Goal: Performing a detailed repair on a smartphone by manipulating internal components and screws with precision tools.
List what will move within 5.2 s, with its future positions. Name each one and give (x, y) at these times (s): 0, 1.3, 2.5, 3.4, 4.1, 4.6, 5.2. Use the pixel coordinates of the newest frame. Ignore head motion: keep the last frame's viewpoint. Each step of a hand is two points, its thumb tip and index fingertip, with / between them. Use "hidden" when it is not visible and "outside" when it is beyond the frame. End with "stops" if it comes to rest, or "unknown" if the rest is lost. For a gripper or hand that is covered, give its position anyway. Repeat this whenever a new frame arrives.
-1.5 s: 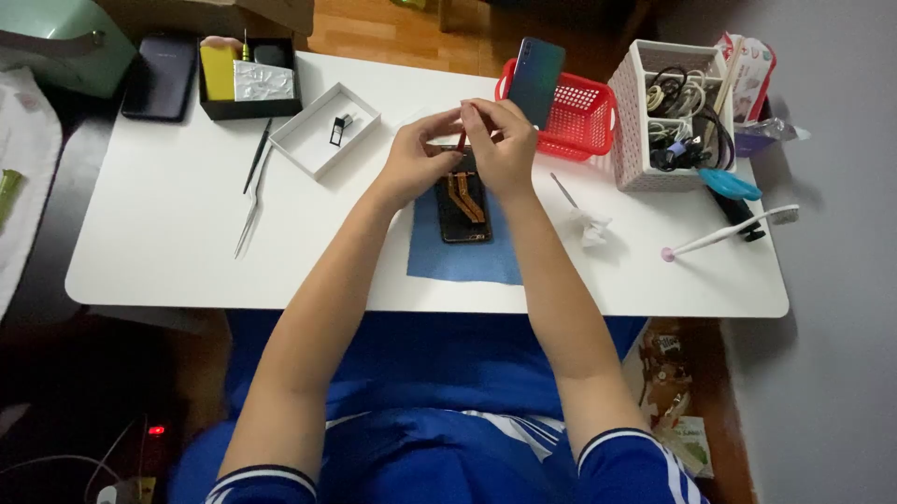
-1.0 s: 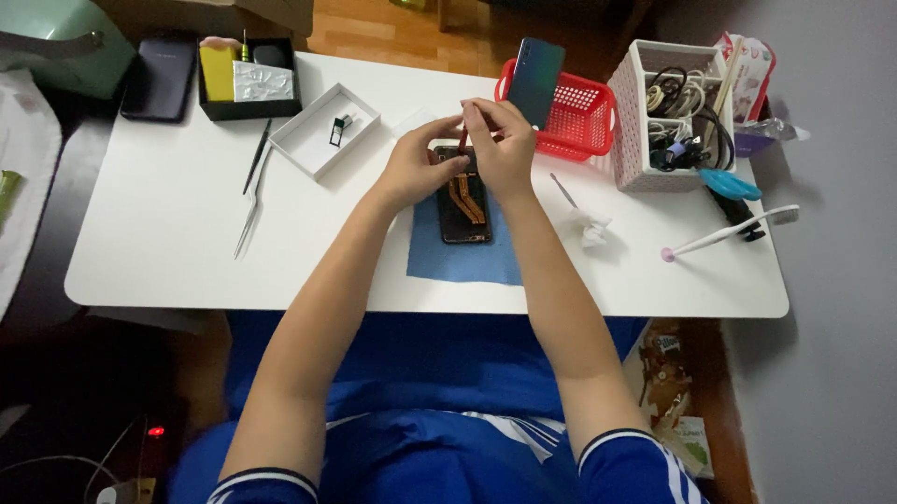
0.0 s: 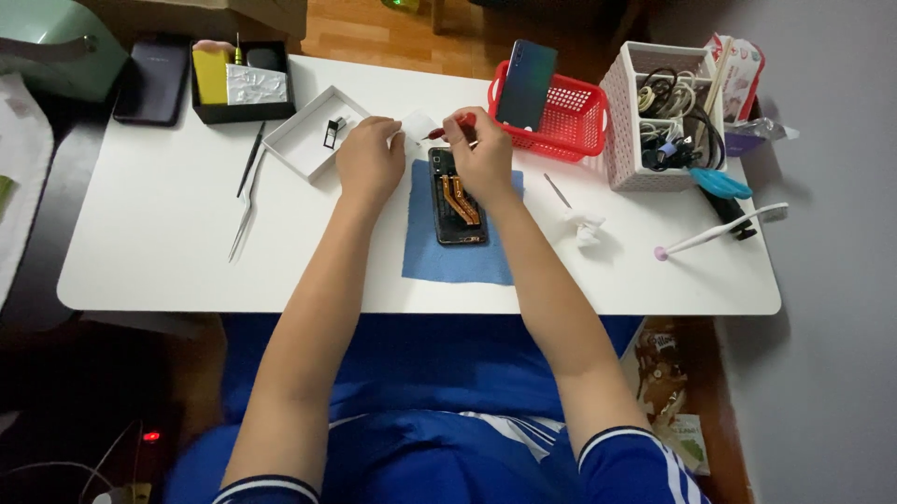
red precision screwdriver: (450, 127) (456, 124) (462, 122) (472, 116) (466, 112) stops
left hand: (398, 135)/(399, 125) (415, 151)/(417, 129) (413, 147)/(420, 134) (429, 133)/(430, 120) (408, 113)/(405, 90) stops
right hand: (446, 118)/(448, 123) (462, 108)/(460, 116) (467, 107)/(467, 113) (486, 97)/(480, 107) (483, 106)/(474, 106) stops

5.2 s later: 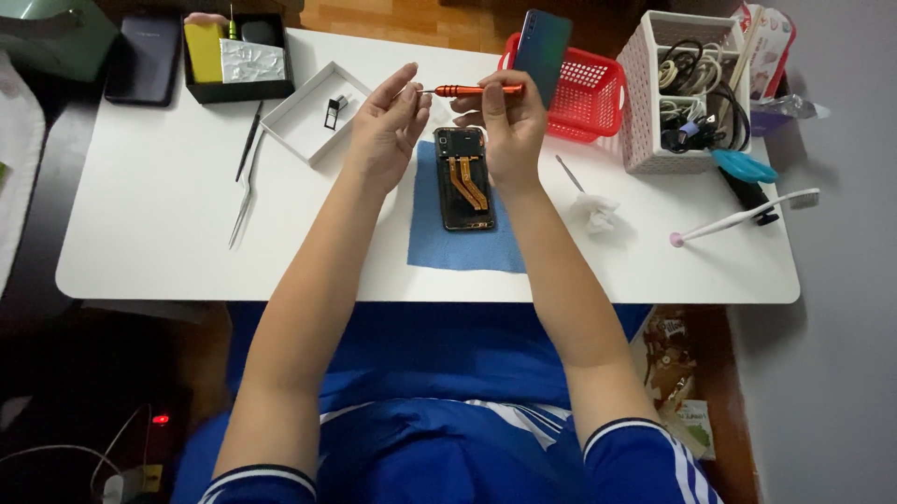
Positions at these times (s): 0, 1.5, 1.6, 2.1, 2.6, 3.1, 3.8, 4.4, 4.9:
red precision screwdriver: (474, 90) (490, 108) stops
left hand: (417, 93)/(413, 68) (429, 127)/(428, 108) (429, 125)/(428, 109) (419, 119)/(422, 105) (420, 119)/(423, 105) (455, 130)/(455, 107) (471, 112)/(493, 101) (484, 120)/(478, 113) (479, 123)/(473, 126)

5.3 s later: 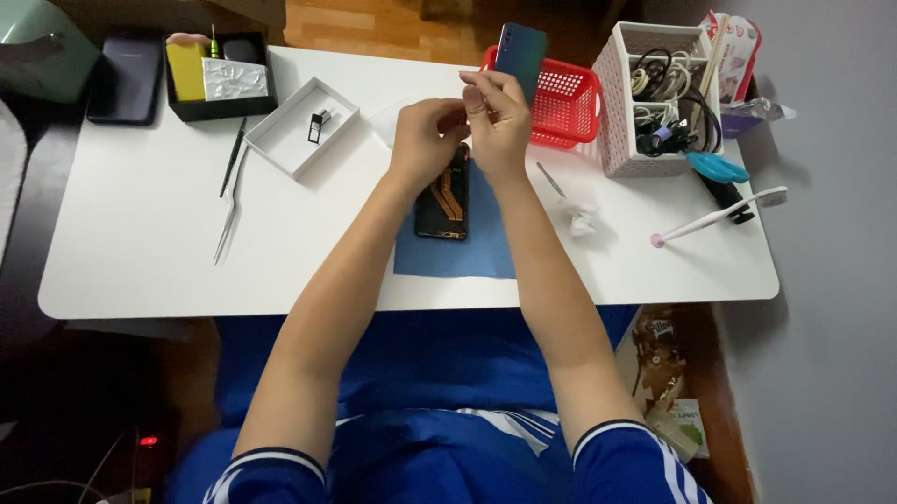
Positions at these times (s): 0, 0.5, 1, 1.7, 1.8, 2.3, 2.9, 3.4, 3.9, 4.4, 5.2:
red precision screwdriver: (467, 115) (464, 115) (463, 116) (466, 114) (467, 116) (467, 118) (467, 119) (466, 118) (465, 119) (474, 119) (444, 117)
left hand: (462, 128)/(478, 114) (455, 127)/(478, 82) (471, 141)/(465, 78) (464, 139)/(474, 69) (477, 145)/(460, 79) (469, 134)/(468, 78) (465, 131)/(451, 57) (472, 132)/(466, 72) (465, 142)/(480, 94) (466, 136)/(478, 75) (392, 106)/(401, 94)
right hand: (468, 89)/(460, 75) (471, 88)/(464, 72) (467, 88)/(460, 75) (472, 86)/(465, 73) (470, 86)/(463, 74) (468, 88)/(462, 76) (469, 88)/(464, 75) (468, 89)/(461, 75) (464, 90)/(458, 77) (484, 83)/(466, 82) (453, 97)/(450, 102)

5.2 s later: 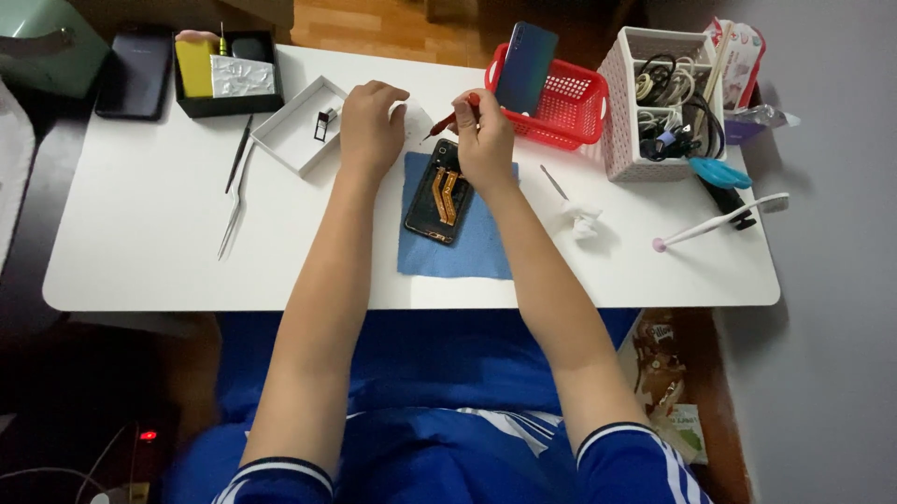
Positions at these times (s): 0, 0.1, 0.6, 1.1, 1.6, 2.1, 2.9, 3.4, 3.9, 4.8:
red precision screwdriver: (450, 119) (448, 120) (454, 115) (481, 101) (492, 90) (488, 92) (485, 91) (464, 94) (481, 85) (499, 118)
left hand: (398, 107)/(406, 96) (395, 106)/(407, 95) (403, 98)/(413, 81) (445, 128)/(444, 98) (423, 92)/(414, 57) (427, 97)/(422, 69) (425, 88)/(418, 65) (415, 81)/(407, 64) (431, 81)/(417, 69) (362, 69)/(373, 61)
right hand: (459, 99)/(455, 104) (457, 101)/(454, 107) (466, 96)/(462, 101) (507, 80)/(495, 84) (530, 85)/(512, 83) (527, 88)/(506, 85) (516, 94)/(504, 85) (482, 104)/(480, 90) (503, 91)/(497, 81) (516, 81)/(514, 77)

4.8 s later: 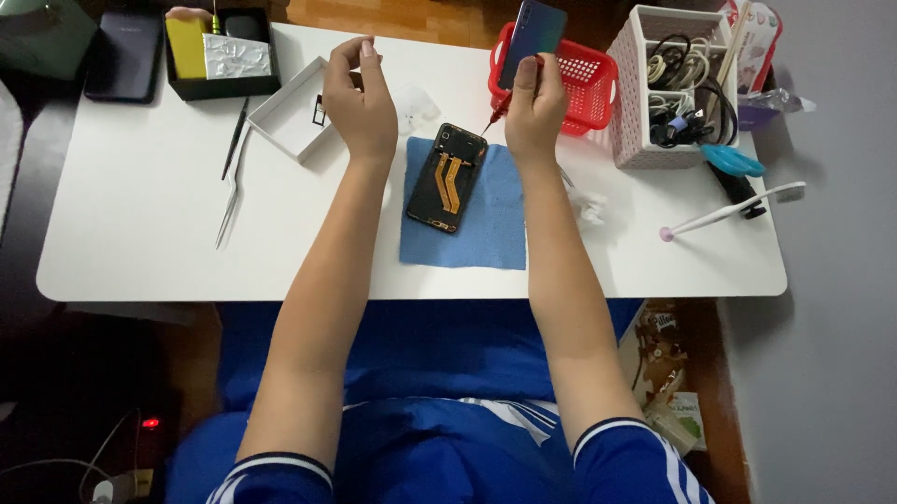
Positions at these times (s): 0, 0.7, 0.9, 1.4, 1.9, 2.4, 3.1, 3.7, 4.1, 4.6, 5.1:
red precision screwdriver: (505, 102) (497, 110) (497, 110) (495, 111) (494, 111) (491, 114) (491, 115) (499, 111) (496, 117) stops
left hand: (361, 50)/(373, 41) (362, 51)/(374, 43) (363, 51)/(372, 42) (362, 49)/(373, 42) (363, 49)/(374, 44) (363, 50)/(374, 44) (362, 50)/(373, 44) (414, 127)/(420, 132) (432, 228)/(427, 210) stops
right hand: (523, 63)/(521, 59) (506, 67)/(502, 80) (505, 67)/(501, 79) (503, 68)/(500, 78) (500, 69)/(497, 75) (497, 71)/(494, 81) (496, 71)/(493, 86) (514, 69)/(506, 80) (506, 75)/(500, 87) stops

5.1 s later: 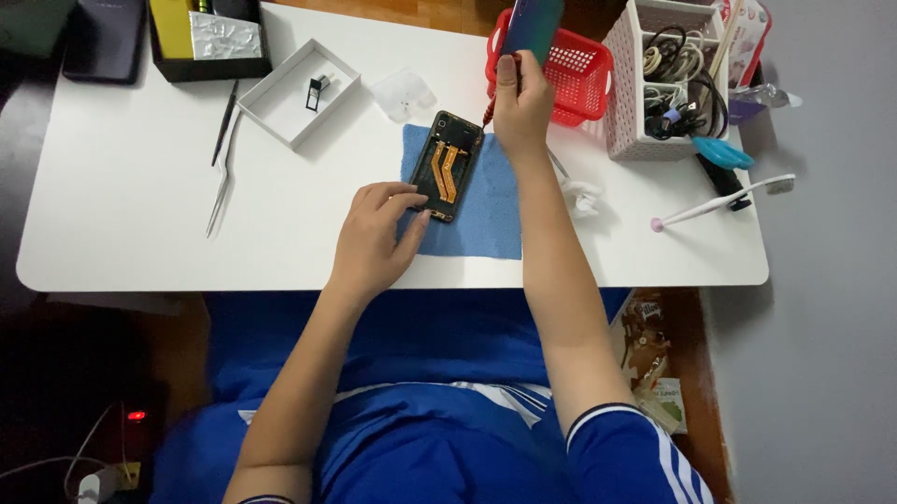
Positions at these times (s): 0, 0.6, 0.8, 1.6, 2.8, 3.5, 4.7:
left hand: (427, 216)/(424, 199) (426, 215)/(425, 201) (427, 217)/(424, 199) (427, 224)/(425, 211) (429, 221)/(427, 214) (430, 210)/(430, 198) (486, 121)/(485, 131)

